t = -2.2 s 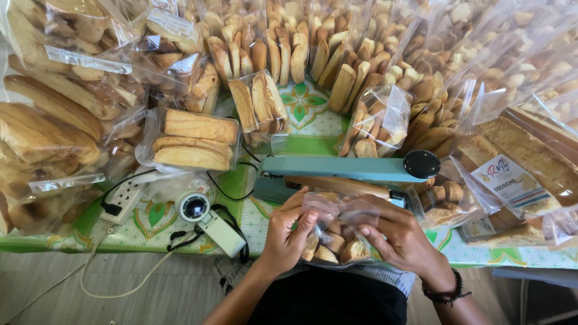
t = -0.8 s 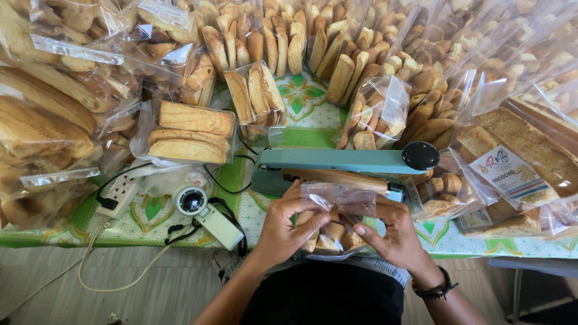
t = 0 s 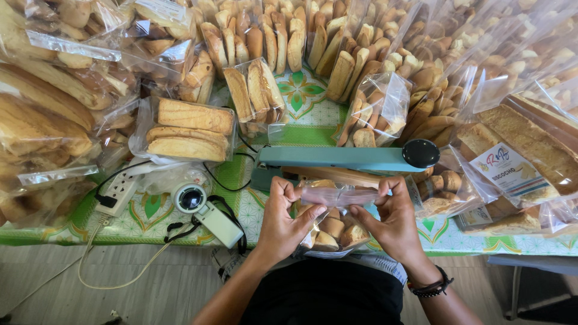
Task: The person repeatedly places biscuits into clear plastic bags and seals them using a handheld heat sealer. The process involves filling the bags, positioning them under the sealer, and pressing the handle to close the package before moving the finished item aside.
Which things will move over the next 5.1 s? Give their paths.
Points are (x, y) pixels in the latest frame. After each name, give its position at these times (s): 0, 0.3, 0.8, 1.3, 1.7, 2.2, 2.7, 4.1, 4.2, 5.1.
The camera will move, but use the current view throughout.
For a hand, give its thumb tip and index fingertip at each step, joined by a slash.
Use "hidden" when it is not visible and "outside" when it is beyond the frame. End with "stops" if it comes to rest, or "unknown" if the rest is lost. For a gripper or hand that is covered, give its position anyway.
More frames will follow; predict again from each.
labelled clear bag of biscocho: (332, 226) (332, 226) (340, 247) (355, 264) (350, 226) (348, 226) (342, 228) (340, 224) stops
teal heat sealer: (336, 168) (336, 168) (336, 168) (336, 168) (336, 168) (336, 168) (336, 168) (330, 178) stops
left hand: (323, 208)/(297, 196) (331, 218)/(309, 175) (321, 236)/(312, 190) (316, 234)/(352, 241) (315, 201)/(344, 205) (315, 200)/(346, 205) (309, 200)/(341, 206) (307, 194)/(337, 201) stops
right hand: (352, 209)/(376, 192) (339, 213)/(365, 190) (359, 235)/(353, 224) (365, 208)/(362, 202) (366, 183)/(360, 170) (382, 183)/(365, 174) (391, 141)/(397, 144) (345, 160)/(347, 164) stops

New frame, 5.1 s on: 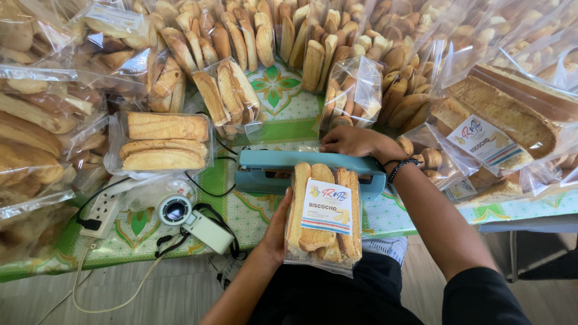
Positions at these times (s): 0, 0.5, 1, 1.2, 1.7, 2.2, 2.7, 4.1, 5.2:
labelled clear bag of biscocho: (323, 215) (324, 215) (324, 215) (323, 217) (326, 243) (316, 223) (309, 236) (327, 244) (281, 42)
left hand: (287, 190)/(319, 192) (287, 190)/(318, 192) (287, 190)/(319, 191) (287, 190)/(321, 192) (286, 215)/(320, 206) (296, 245)/(286, 176) (304, 222)/(299, 218) (337, 234)/(297, 170) (295, 17)/outside
right hand: (321, 149)/(326, 154) (322, 150)/(326, 154) (321, 151)/(322, 149) (322, 150)/(322, 146) (334, 146)/(331, 143) (336, 214)/(331, 203) (338, 228)/(332, 216) (340, 226)/(344, 217) (365, 238)/(364, 221)

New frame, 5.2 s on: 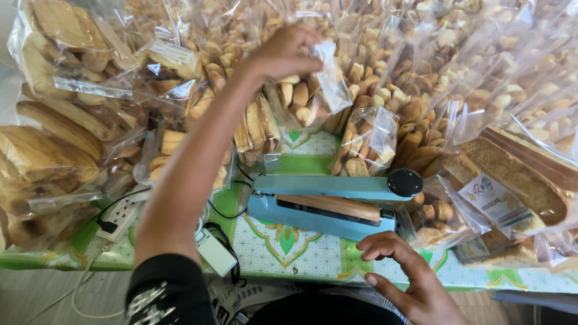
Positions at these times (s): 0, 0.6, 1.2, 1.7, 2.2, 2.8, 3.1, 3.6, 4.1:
labelled clear bag of biscocho: (307, 90) (300, 120) stops
clear bag of long biscuits: (348, 101) (348, 101) (333, 39) (333, 245) (332, 253) (331, 258) (330, 253) (322, 255) (324, 251)
left hand: (323, 70)/(322, 55) (345, 60)/(336, 33) outside (290, 199)/(296, 195) (303, 216)/(295, 215) (302, 229)/(301, 234) (298, 235)/(304, 232) (298, 254)/(295, 248) (304, 238)/(306, 232)
right hand: (367, 279)/(367, 261) (363, 287)/(364, 265) (346, 278)/(346, 236) (332, 299)/(329, 267) (403, 281)/(383, 199) (352, 211)/(346, 214) (351, 216)/(357, 222) (341, 275)/(336, 228) (337, 245)/(327, 242)

